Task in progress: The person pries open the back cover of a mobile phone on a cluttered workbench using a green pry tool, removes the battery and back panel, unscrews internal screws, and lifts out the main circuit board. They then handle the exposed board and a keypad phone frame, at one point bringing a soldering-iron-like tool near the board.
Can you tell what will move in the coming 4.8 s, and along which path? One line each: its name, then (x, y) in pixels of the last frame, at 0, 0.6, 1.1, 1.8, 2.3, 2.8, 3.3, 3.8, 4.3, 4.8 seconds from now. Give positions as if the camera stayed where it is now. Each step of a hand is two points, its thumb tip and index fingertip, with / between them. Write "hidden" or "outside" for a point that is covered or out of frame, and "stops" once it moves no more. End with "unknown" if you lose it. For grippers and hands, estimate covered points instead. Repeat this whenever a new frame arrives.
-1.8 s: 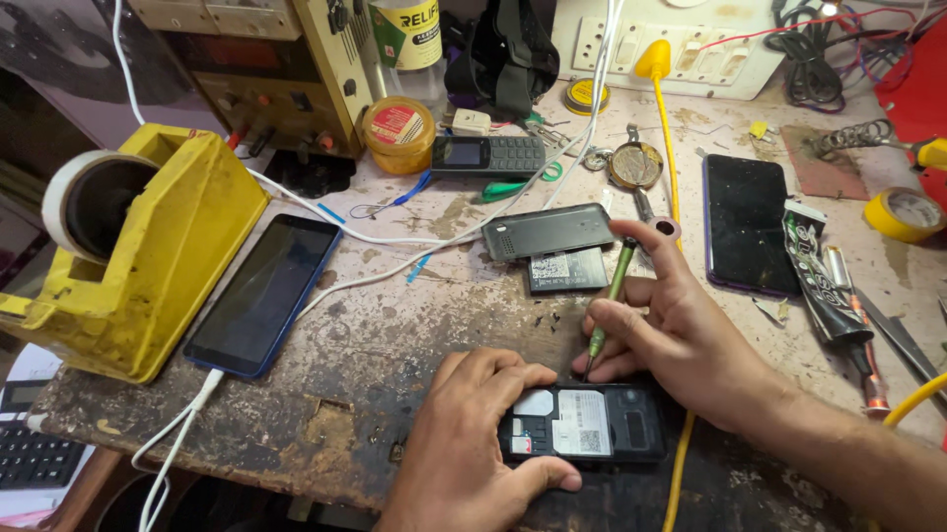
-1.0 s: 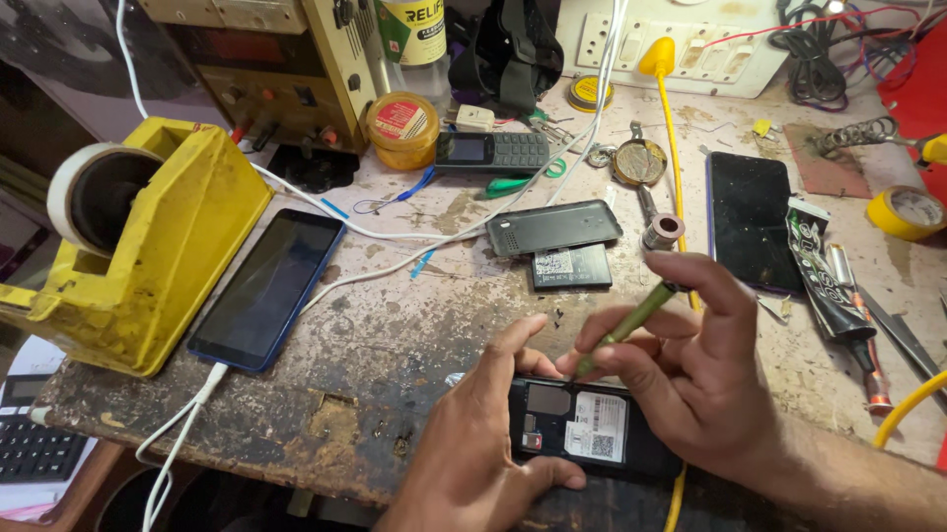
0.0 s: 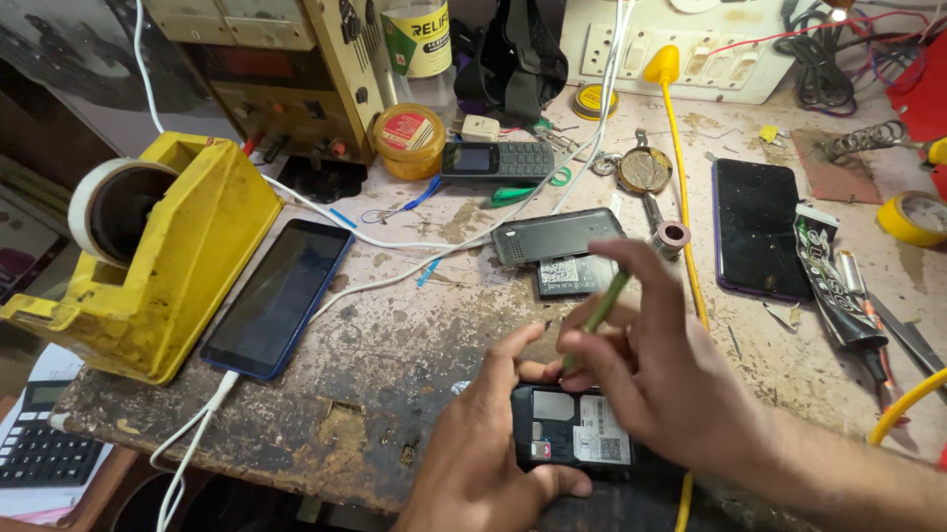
green screwdriver: (601, 312) (660, 267) (618, 354) (761, 164) (697, 225) (608, 325) (638, 297) (633, 295) stops
blue circuit board with screen: (595, 429) (595, 424) (588, 416) (576, 412) (577, 411) (578, 402) (577, 354) (575, 351) (571, 354) (585, 362)
black inner back frame: (598, 429) (604, 427) (595, 417) (669, 215) (652, 237) stops
black phone front housing: hidden hidden hidden (576, 415) (577, 414) (578, 405) (578, 355) (577, 352) (572, 355) (585, 363)
left hand: (586, 492)/(532, 323) (582, 488)/(544, 343) (581, 478)/(558, 370) (575, 473)/(497, 309) (570, 470)/(492, 305) (569, 458)/(491, 301) (527, 419)/(486, 308) (505, 387)/(499, 318) (489, 375)/(489, 309) (509, 382)/(505, 373)
right hand: (579, 345)/(603, 249) (646, 306)/(636, 219) (625, 469)/(591, 364) (686, 264)/(722, 193) (638, 301)/(637, 251) (611, 449)/(579, 345) (612, 393)/(593, 306) (605, 390)/(584, 298) (604, 392)/(585, 303) (616, 387)/(595, 310)

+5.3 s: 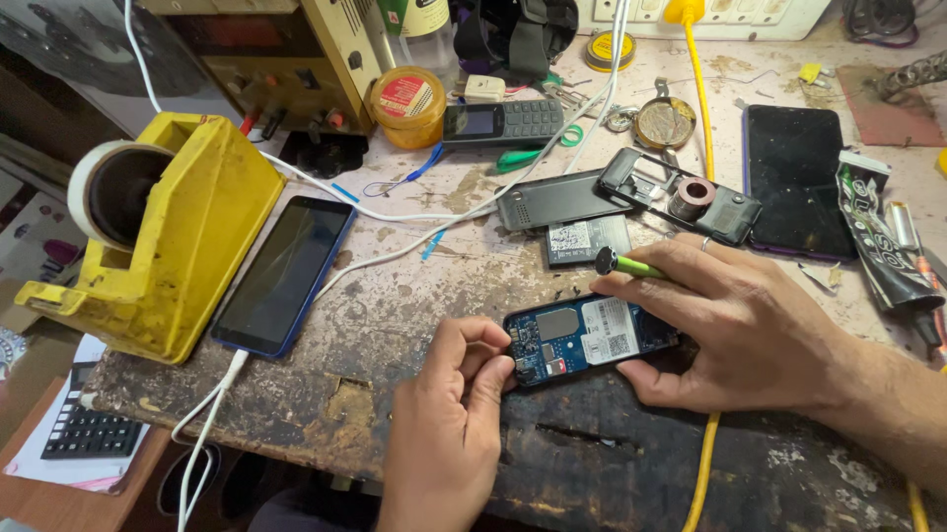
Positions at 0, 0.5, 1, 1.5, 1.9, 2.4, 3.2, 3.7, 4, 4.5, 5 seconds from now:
green screwdriver: (636, 267) (635, 266) (636, 263) (629, 265) (637, 277) (626, 346) (621, 345) (618, 356) (621, 354) (616, 349) (619, 340)
tiny metal connector: hidden hidden hidden (513, 374) (530, 383) (575, 419) (576, 413) (578, 422) stops
left hand: (501, 360)/(498, 345) (516, 372)/(513, 351) (485, 373)/(485, 374) (494, 381)/(494, 366) (520, 398)/(517, 391) (561, 444)/(555, 431) (572, 422)/(507, 400) (571, 432)/(517, 410) (575, 431)/(519, 414) (574, 432)/(513, 405) (578, 435)/(517, 398)
right hand: (628, 365)/(600, 278) (632, 369)/(603, 281) (632, 365)/(603, 277) (646, 370)/(597, 281) (600, 370)/(583, 309) (601, 431)/(586, 407) (603, 431)/(590, 406) (604, 436)/(591, 415) (604, 432)/(592, 413) (601, 425)/(587, 411) (605, 424)/(597, 408)

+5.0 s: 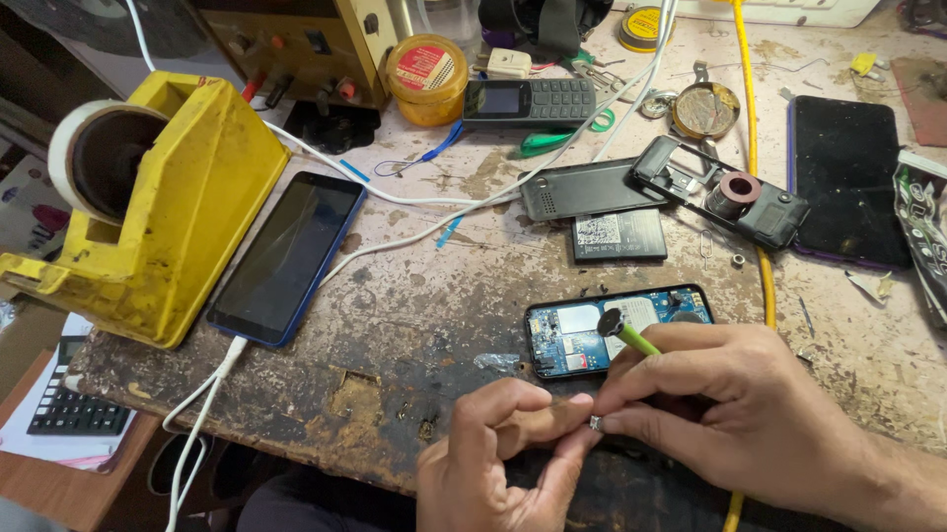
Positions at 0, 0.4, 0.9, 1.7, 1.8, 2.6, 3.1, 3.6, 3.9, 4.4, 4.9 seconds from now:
green screwdriver: (638, 340) (644, 340) (651, 370) (656, 386) (656, 385) (656, 369) (650, 365) (647, 367) (646, 367) (648, 371) (671, 418)
tiny metal connector: (595, 423) (593, 431) (594, 441) (598, 451) (598, 451) (600, 446) (596, 437) (596, 438) (594, 437) (597, 438) hidden
left hand: (587, 435)/(526, 395) (577, 424)/(511, 386) (579, 434)/(518, 374) (584, 447)/(527, 395) (581, 451)/(525, 398) (576, 438)/(518, 402) (578, 433)/(515, 399) (576, 435)/(513, 399) (575, 433)/(513, 397) (579, 436)/(521, 395) (593, 461)/(523, 413)
right hand: (618, 427)/(610, 410) (617, 442)/(616, 420) (623, 447)/(607, 423) (639, 461)/(616, 439) (638, 463)/(617, 441) (632, 461)/(628, 439) (625, 450)/(618, 436) (622, 451)/(614, 434) (622, 451)/(614, 434) (631, 455)/(616, 435) (645, 479)/(628, 448)

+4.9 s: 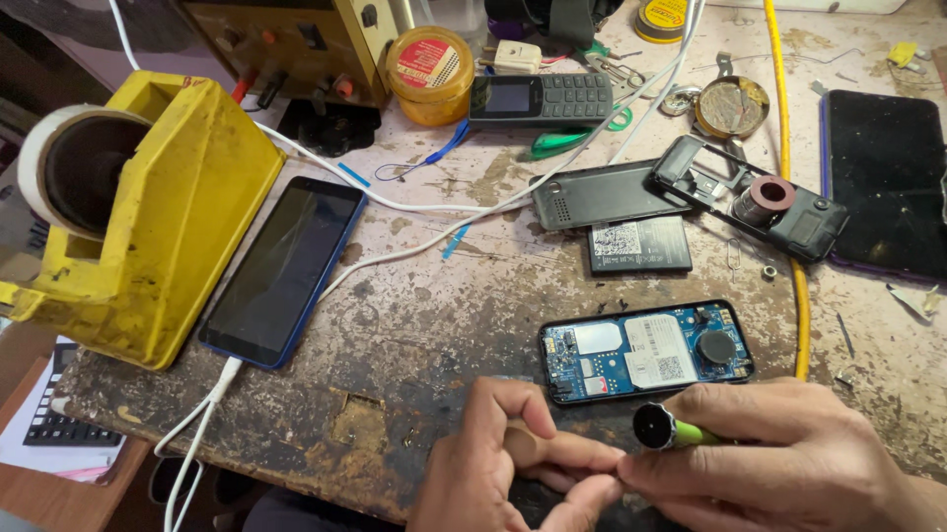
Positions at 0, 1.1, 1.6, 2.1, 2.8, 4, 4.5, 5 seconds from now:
green screwdriver: (690, 433) (719, 321) (717, 322) (713, 319) (711, 319) (706, 316) (704, 314) (695, 317)
blue circuit board with screen: (645, 352) (658, 386) stops
black phone front housing: (645, 353) (658, 387) stops
left hand: (607, 477)/(534, 426) (546, 412)/(476, 353) (546, 413)/(467, 344) (541, 414)/(470, 346) (543, 415)/(468, 346) (541, 413)/(469, 346) (536, 413)/(468, 348) (532, 411)/(468, 347)
right hand: (662, 496)/(645, 465) (681, 417)/(696, 335) (677, 417)/(698, 338) (674, 420)/(696, 337) (670, 418)/(694, 335) (676, 425)/(690, 339) (673, 427)/(687, 337) (673, 428)/(679, 337)

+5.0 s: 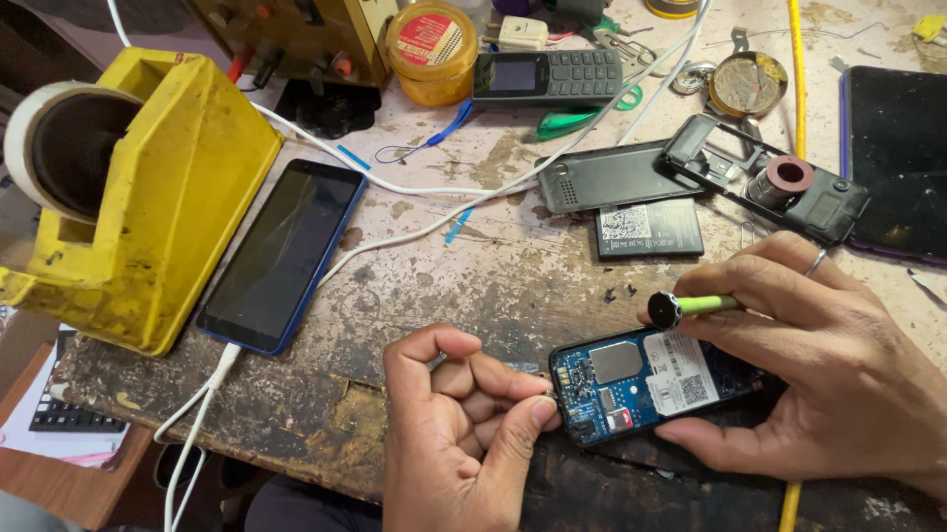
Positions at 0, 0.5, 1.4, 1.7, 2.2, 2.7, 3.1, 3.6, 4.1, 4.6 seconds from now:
green screwdriver: (703, 304) (708, 294) (694, 259) (719, 230) (702, 238) (698, 243) (707, 254) (704, 251) (700, 250) (697, 253)
blue circuit board with screen: (660, 377) (663, 370) (656, 339) (670, 306) (665, 315) (664, 318) stops
black phone front housing: (660, 378) (663, 372) (656, 342) (670, 309) (665, 318) (664, 321) stops
tiny metal connector: (549, 395) hidden hidden hidden (543, 355) stops
left hand: (536, 399)/(471, 335) (535, 393)/(465, 331) (531, 331)/(485, 230) (529, 333)/(481, 235) (501, 345)/(449, 248) (474, 375)/(475, 309) (517, 420)/(559, 351) (490, 406)/(509, 342) (490, 403)/(512, 342) (493, 402)/(513, 328)
right hand: (679, 417)/(687, 325) (676, 416)/(672, 310) (663, 385)/(660, 279) (668, 351)/(679, 249) (671, 358)/(675, 263) (667, 363)/(672, 267) stops

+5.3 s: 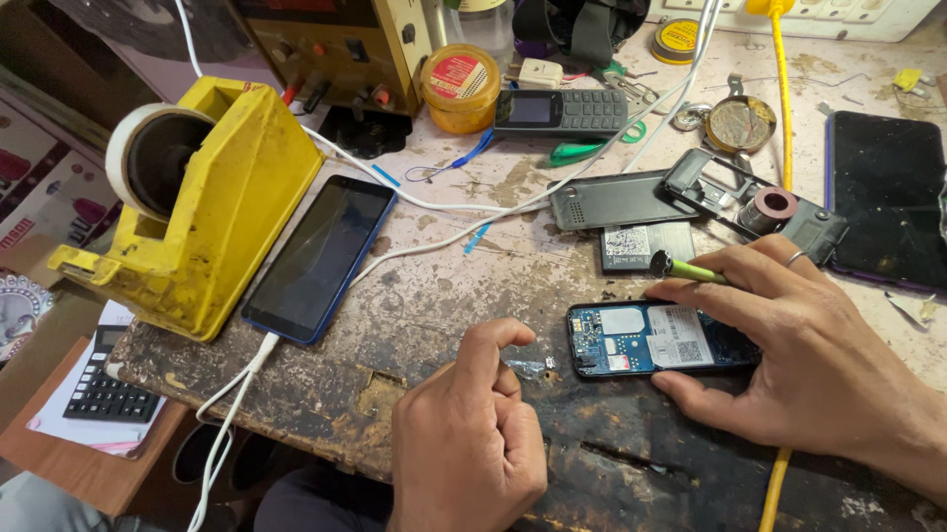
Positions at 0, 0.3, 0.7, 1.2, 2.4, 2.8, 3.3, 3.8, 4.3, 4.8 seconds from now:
green screwdriver: (694, 272) (695, 267) (689, 272) (750, 250) (714, 275) (731, 242) (784, 188) (755, 210) (837, 152) (711, 287)
blue circuit board with screen: (663, 337) (662, 336) (660, 337) (675, 329) (630, 292) (621, 312) (621, 338) (613, 365) (613, 422) (616, 420)
black phone front housing: (663, 340) (662, 339) (660, 340) (676, 331) (637, 287) (653, 254) (676, 229) (701, 240) (730, 196) (725, 228)
black rubber keypad: hidden hidden hidden hidden hidden (570, 271) (594, 273) (685, 262) (720, 224) (709, 246)
left hand: (501, 399)/(519, 332) (502, 399)/(517, 331) (502, 401)/(519, 332) (605, 361)/(572, 287) (644, 321)/(548, 220) (629, 337)/(539, 216) (600, 293)/(601, 252) (666, 315)/(622, 276) (609, 371)/(622, 312) (615, 385)/(608, 324)
right hand: (669, 382)/(660, 288) (667, 384)/(654, 287) (673, 384)/(653, 288) (677, 366)/(683, 271) (668, 374)/(656, 277) (700, 307)/(690, 249) (738, 243)/(729, 215) (705, 287)/(718, 259) (719, 248)/(788, 131) (658, 379)/(644, 311)

